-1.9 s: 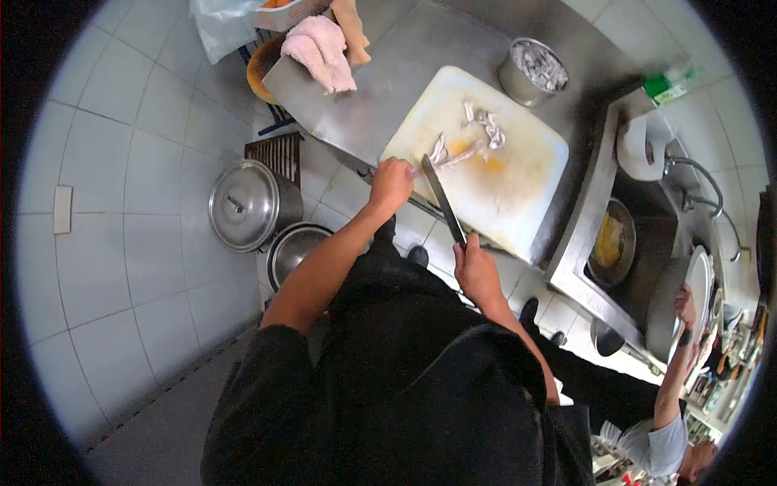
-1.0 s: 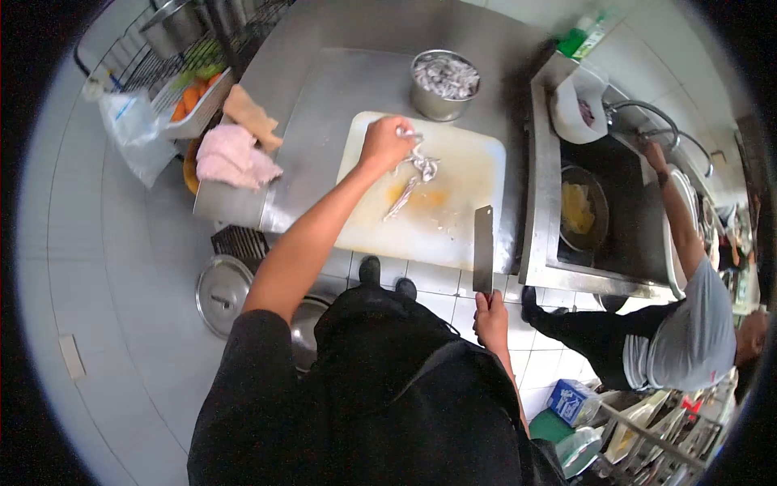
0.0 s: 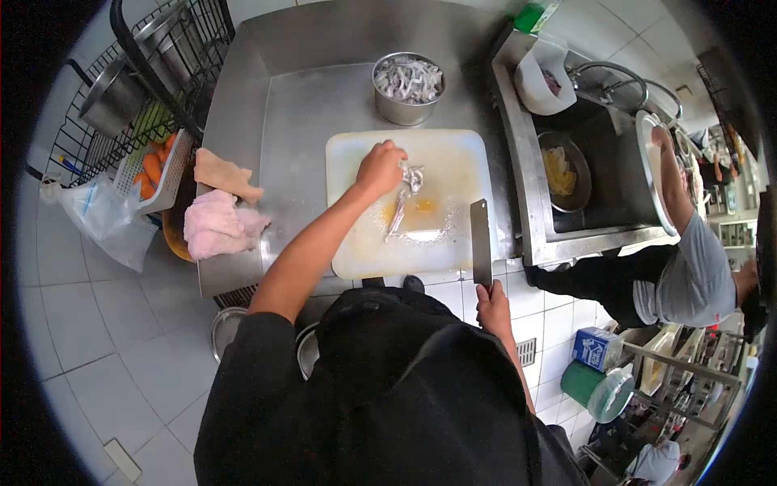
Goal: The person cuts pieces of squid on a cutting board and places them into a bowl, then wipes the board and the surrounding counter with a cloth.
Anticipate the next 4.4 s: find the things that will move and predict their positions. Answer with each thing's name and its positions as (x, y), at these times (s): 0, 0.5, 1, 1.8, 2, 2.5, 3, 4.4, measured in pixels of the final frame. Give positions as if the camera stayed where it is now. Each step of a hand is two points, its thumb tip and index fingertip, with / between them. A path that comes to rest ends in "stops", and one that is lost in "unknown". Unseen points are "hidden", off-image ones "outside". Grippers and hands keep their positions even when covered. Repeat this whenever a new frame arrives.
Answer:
cleaver with red handle: (481, 248) (479, 246) (478, 246) (480, 249) (481, 248) (409, 249) (400, 262) (399, 271)
squid tentacle piece: (402, 169) (388, 168) (400, 163) (387, 117) (396, 148) (361, 230) (372, 212) (366, 225)
left hand: (397, 167)/(404, 159) (369, 158)/(373, 154) (388, 169)/(388, 169) (389, 114)/(381, 120) (397, 139)/(387, 146) (346, 251)/(348, 256) (328, 246)/(330, 252) (359, 255)/(357, 251)
right hand: (479, 289)/(484, 292) (478, 284)/(482, 285) (475, 288)/(481, 288) (477, 290)/(484, 291) (479, 288)/(484, 291) (436, 292)/(441, 281) (429, 299)/(437, 293) (433, 300)/(438, 292)

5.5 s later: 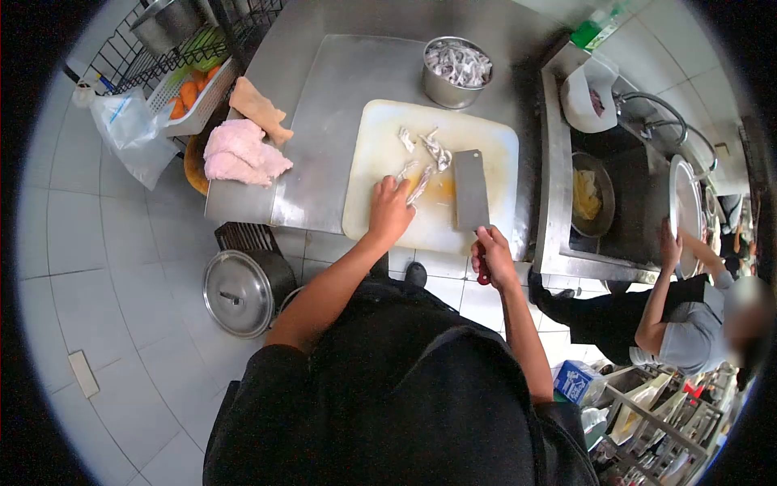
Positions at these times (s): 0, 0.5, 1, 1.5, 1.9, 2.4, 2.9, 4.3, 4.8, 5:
cleaver with red handle: (472, 204) (453, 198) (444, 178) (504, 144) (466, 222) (428, 224) (486, 125) (448, 207) (422, 160) (413, 156)
squid tentacle piece: (404, 171) (402, 169) (402, 169) (402, 169) (402, 169) (411, 162) (471, 46) hidden hidden hidden
clump of squid pieces: (438, 152) (438, 152) (429, 115) (456, 59) hidden hidden hidden hidden hidden hidden
long squid strip: (420, 185) (420, 185) (420, 185) (420, 185) (420, 185) (410, 175) (469, 56) hidden hidden hidden
left hand: (409, 207)/(406, 184) (415, 142)/(409, 129) (428, 124)/(427, 112) (449, 58)/(457, 49) (411, 162)/(418, 158) (408, 176)/(412, 163) (464, 59)/(467, 47) (373, 183)/(376, 177) (313, 222)/(309, 220) (303, 234)/(293, 232)
right hand: (480, 227)/(479, 239) (457, 215)/(455, 225) (450, 189)/(446, 198) (502, 146)/(503, 159) (476, 236)/(472, 246) (443, 241)/(438, 250) (501, 144)/(497, 160) (449, 232)/(454, 226) (369, 171)/(368, 166) (240, 152)/(250, 148)

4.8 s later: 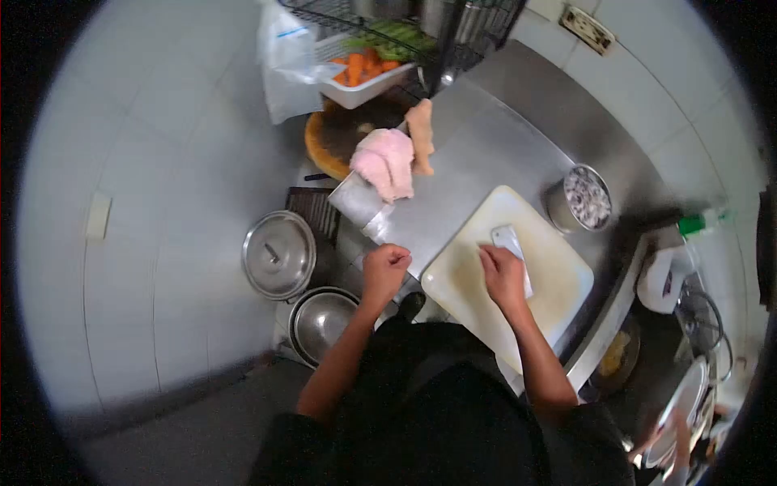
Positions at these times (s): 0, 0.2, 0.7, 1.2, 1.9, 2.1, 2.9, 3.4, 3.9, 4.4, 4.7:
pink cloth: (385, 163) (379, 161) (392, 316) (427, 452) outside outside outside outside outside outside outside
left hand: (409, 260)/(406, 255) (403, 270)/(395, 262) (393, 314)/(394, 283) (425, 481)/(429, 464) outside outside outside outside outside outside outside
right hand: (482, 253)/(483, 247) (390, 164)/(398, 164) (407, 374)/(410, 362) (432, 444)/(410, 442) outside outside outside outside outside unknown

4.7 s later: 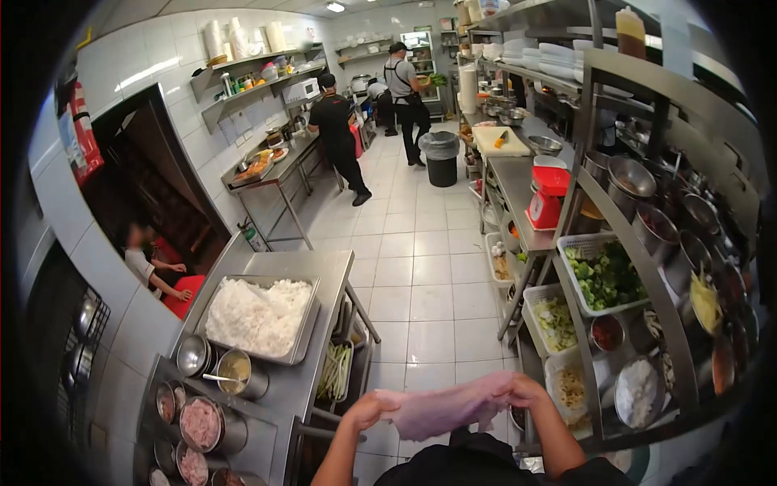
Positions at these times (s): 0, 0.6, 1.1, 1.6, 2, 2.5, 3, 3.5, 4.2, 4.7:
pink cloth: (446, 408) (416, 289) (420, 225) (423, 177) (463, 184) (521, 190) (509, 177) stops
small steel bowl: hidden hidden hidden (569, 177) (569, 177) (569, 177) (569, 177) (581, 199) (618, 221) (617, 206)
small steel bowl: hidden (596, 183) (596, 183) (596, 183) (596, 183) (596, 183) (596, 183) (596, 183) (613, 218) (609, 200)
left hand: (398, 404)/(403, 398) (359, 292)/(354, 290) (373, 208)/(374, 204) (415, 144)/(417, 145) (469, 161)/(472, 166) (448, 163)/(448, 166) (463, 156)/(465, 159) (444, 168)/(443, 170) (416, 195)/(410, 200) (419, 192)/(416, 196)
right hand: (494, 392)/(488, 383) (471, 267)/(465, 254) (474, 200)/(474, 199) (430, 146)/(436, 141) (473, 157)/(472, 162) (506, 165)/(516, 164) (494, 159)/(499, 155) (586, 193)/(593, 196) (619, 219)/(621, 224) (620, 193)/(624, 195)

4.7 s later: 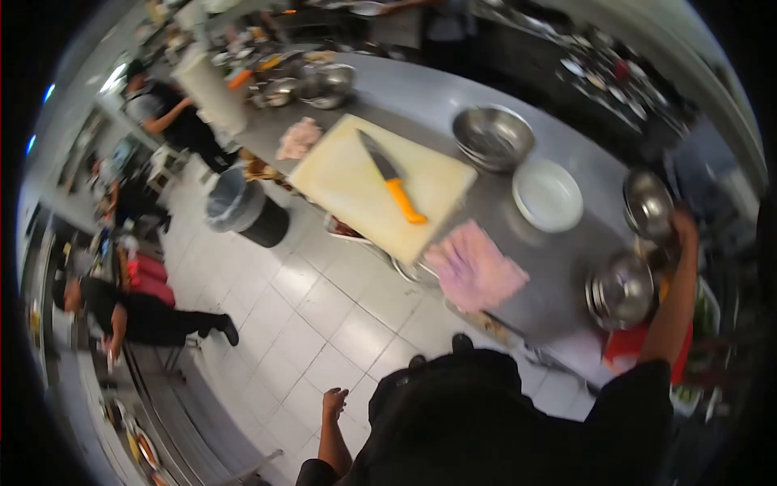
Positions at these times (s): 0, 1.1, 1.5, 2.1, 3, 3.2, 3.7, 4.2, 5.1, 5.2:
pink cloth: (475, 267) (486, 289) (556, 308) (478, 271) (622, 211) (613, 221) (582, 254) (526, 336) (555, 283) (562, 270)
small steel bowl: (648, 204) (626, 286) stops
white shallow bowl: (548, 196) (548, 196) (548, 196) (548, 196) (548, 196) (548, 196) (548, 196) (548, 196) (603, 203) (613, 206)
left hand: (347, 390)/(341, 389) (352, 377)/(348, 372) (387, 324)/(386, 313) (414, 314)/(414, 306) (525, 232)/(518, 233) (498, 262)/(496, 264) (425, 315)/(429, 311) (490, 258)/(492, 255) (585, 213)/(571, 205) (579, 212)/(568, 205)
right hand: (672, 211)/(671, 205) (464, 299)/(469, 277) (559, 300)/(560, 295) (466, 277)/(457, 260) (615, 199)/(614, 192) (601, 212)/(602, 203) (572, 244)/(578, 236) (514, 353)/(514, 335) (524, 271)/(543, 252) (525, 256)/(543, 238)

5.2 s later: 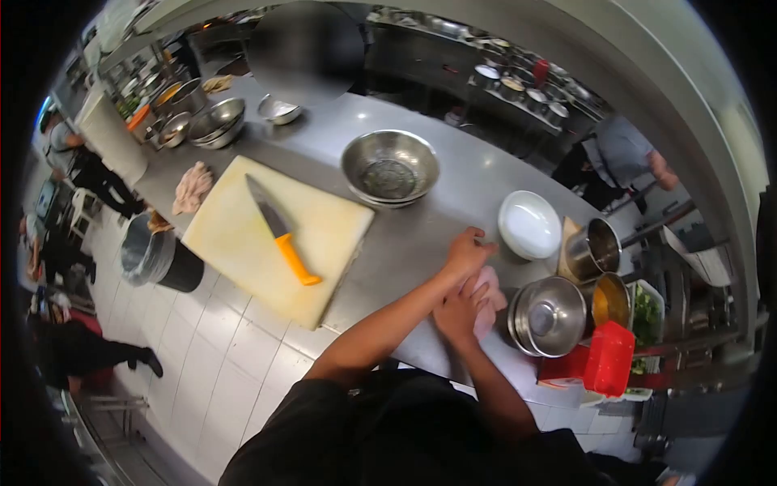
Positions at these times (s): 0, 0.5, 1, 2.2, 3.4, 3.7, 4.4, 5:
pink cloth: (482, 299) (444, 231) (388, 339) (253, 136) (207, 168) (171, 188) stops
left hand: (493, 246)/(481, 237) (305, 360)/(307, 355) (253, 380)/(255, 373) (159, 264)/(158, 260) (159, 182)/(161, 174) (154, 174)/(155, 163) (152, 202)/(154, 194) (158, 196)/(160, 188)
right hand: (436, 297)/(455, 275) (423, 233)/(421, 214) (388, 353)/(372, 345) (253, 128)/(253, 119) (202, 183)/(198, 174) (166, 205)/(163, 194) (291, 121)/(291, 123) (299, 122)/(302, 124)

